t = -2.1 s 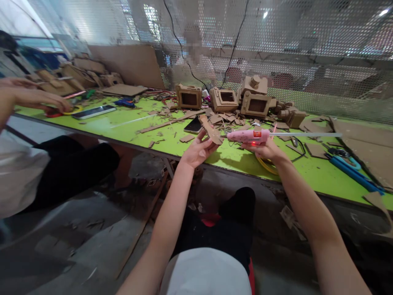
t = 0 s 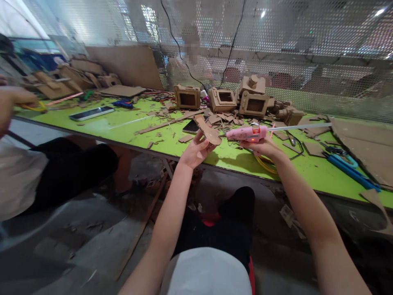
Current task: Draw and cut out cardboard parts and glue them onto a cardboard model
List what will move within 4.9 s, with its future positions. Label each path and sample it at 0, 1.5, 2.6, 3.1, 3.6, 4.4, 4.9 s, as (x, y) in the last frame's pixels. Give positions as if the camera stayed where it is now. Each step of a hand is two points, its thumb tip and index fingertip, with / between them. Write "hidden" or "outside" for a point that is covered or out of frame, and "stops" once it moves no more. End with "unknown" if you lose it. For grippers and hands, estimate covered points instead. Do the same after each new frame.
pink hot glue gun: (249, 134) (250, 134) (285, 107) (320, 140) (319, 142) (319, 147) (319, 147)
round cardboard piece with tab: (208, 131) (212, 134) (216, 137) (218, 140) (226, 115) (205, 98) (208, 99)
cardboard camera model with lens: (254, 104) (254, 104) (254, 104) (254, 104) (254, 104) (264, 98) (269, 99)
left hand: (211, 140)/(209, 124) (215, 146)/(214, 129) (217, 148)/(216, 133) (220, 149)/(218, 135) (226, 118)/(227, 114) (198, 98)/(209, 96) (203, 99)/(210, 97)
right hand: (239, 145)/(240, 142) (239, 145)/(241, 142) (269, 119)/(271, 120) (312, 147)/(317, 145) (269, 121)/(272, 120) (259, 92)/(265, 98) (298, 91)/(277, 99)

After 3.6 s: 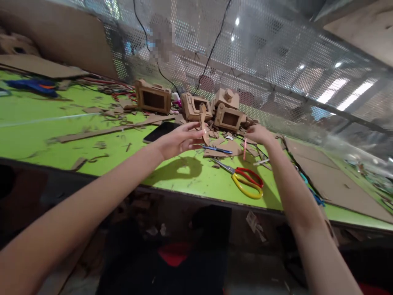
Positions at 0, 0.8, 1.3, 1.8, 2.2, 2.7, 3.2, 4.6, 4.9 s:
round cardboard piece with tab: (204, 129) (178, 103) (182, 105) (166, 98) (161, 93) (168, 94) (168, 94) (214, 128) (213, 129)
cardboard camera model with lens: (229, 119) (240, 113) (250, 118) (235, 116) (229, 110) stops
cardboard camera body with plain front: (196, 107) (196, 107) (196, 107) (196, 107) (196, 107) (200, 106) (225, 111) (225, 141) (224, 141)
left hand: (205, 134)/(205, 127) (169, 101)/(183, 101) (175, 104)/(184, 103) (160, 96)/(167, 97) (155, 92)/(165, 93) (160, 93)/(171, 91) (159, 92)/(172, 92) (224, 136)/(205, 130) (224, 136)/(202, 127)
right hand: (244, 136)/(247, 136) (235, 106)/(239, 112) (273, 114)/(253, 117) (222, 120)/(229, 122) (224, 112)/(229, 114) (188, 110)/(200, 102) (251, 104)/(233, 108) (241, 135)/(226, 135) (242, 135)/(226, 136)

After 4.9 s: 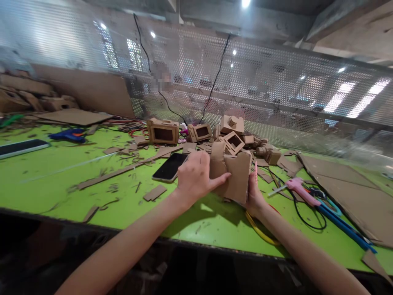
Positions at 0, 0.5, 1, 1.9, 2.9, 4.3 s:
round cardboard piece with tab: (218, 165) (221, 164) (225, 164) (226, 172) (226, 172) (234, 172)
left hand: (229, 173)/(207, 163) (222, 165)/(205, 153) (216, 166)/(217, 161) (223, 184)/(212, 168) unknown
right hand: (249, 170)/(232, 168) (251, 164)/(233, 165) (254, 163)/(234, 163) (230, 184)/(251, 156) (230, 179)/(246, 156) (238, 181)/(244, 171)

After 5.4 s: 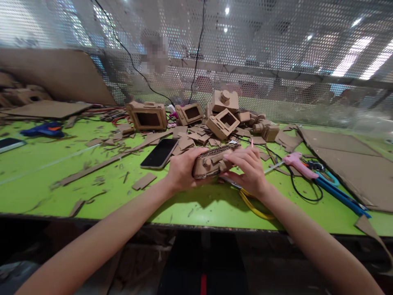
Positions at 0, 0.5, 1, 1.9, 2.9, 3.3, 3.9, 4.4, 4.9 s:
left hand: (212, 175)/(209, 148) (212, 175)/(210, 151) (211, 176)/(208, 151) (210, 168)/(201, 145) (209, 164)/(211, 147) (213, 167)/(214, 148) (214, 170)/(215, 152) (213, 168)/(210, 148) (210, 165)/(204, 143)
right hand: (222, 171)/(219, 159) (220, 172)/(222, 168) (221, 175)/(224, 164) (224, 169)/(221, 153) (224, 160)/(222, 158) (224, 160)/(220, 158) (222, 164)/(222, 163) (220, 163)/(220, 159) (225, 163)/(213, 154)

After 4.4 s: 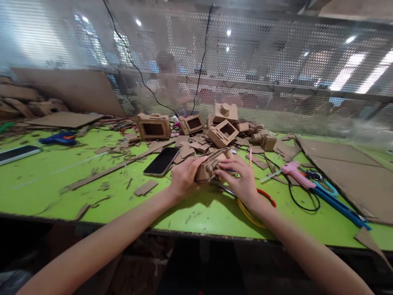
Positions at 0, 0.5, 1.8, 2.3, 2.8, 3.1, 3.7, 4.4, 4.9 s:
pink hot glue gun: (297, 175) (297, 175) hidden (278, 136) (262, 150) (249, 163) (244, 166) stops
cardboard camera body with plain front: (212, 166) (210, 164) (197, 153) (191, 141) (192, 144) (194, 141) (198, 143) (197, 143) (194, 139)
square cardboard scrap: hidden hidden (291, 153) (284, 153) (217, 199) stops
left hand: (210, 175)/(207, 157) (208, 172)/(203, 151) (195, 165)/(203, 151) (188, 157)/(193, 147) (190, 156)/(187, 144) (190, 157)/(195, 155) (191, 159)/(197, 158) (190, 159)/(196, 157) (189, 157)/(194, 155)

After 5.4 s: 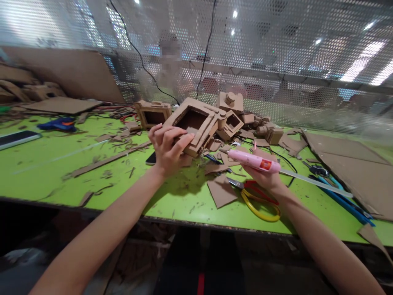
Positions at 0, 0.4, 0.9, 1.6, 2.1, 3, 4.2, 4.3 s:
pink hot glue gun: (255, 162) (254, 162) (255, 158) (255, 153) (250, 157) (241, 164) hidden hidden
cardboard camera body with plain front: (193, 127) (194, 127) (194, 127) (193, 126) (196, 131) (194, 130) (221, 154) (221, 153)
left hand: (190, 144)/(193, 136) (190, 146)/(194, 138) (191, 146)/(194, 137) (191, 143)/(197, 139) (195, 147)/(204, 143) (194, 146)/(202, 139) (216, 168)/(209, 147) (215, 167)/(208, 147)
right hand: (240, 164)/(242, 167) (241, 164)/(233, 161) unknown

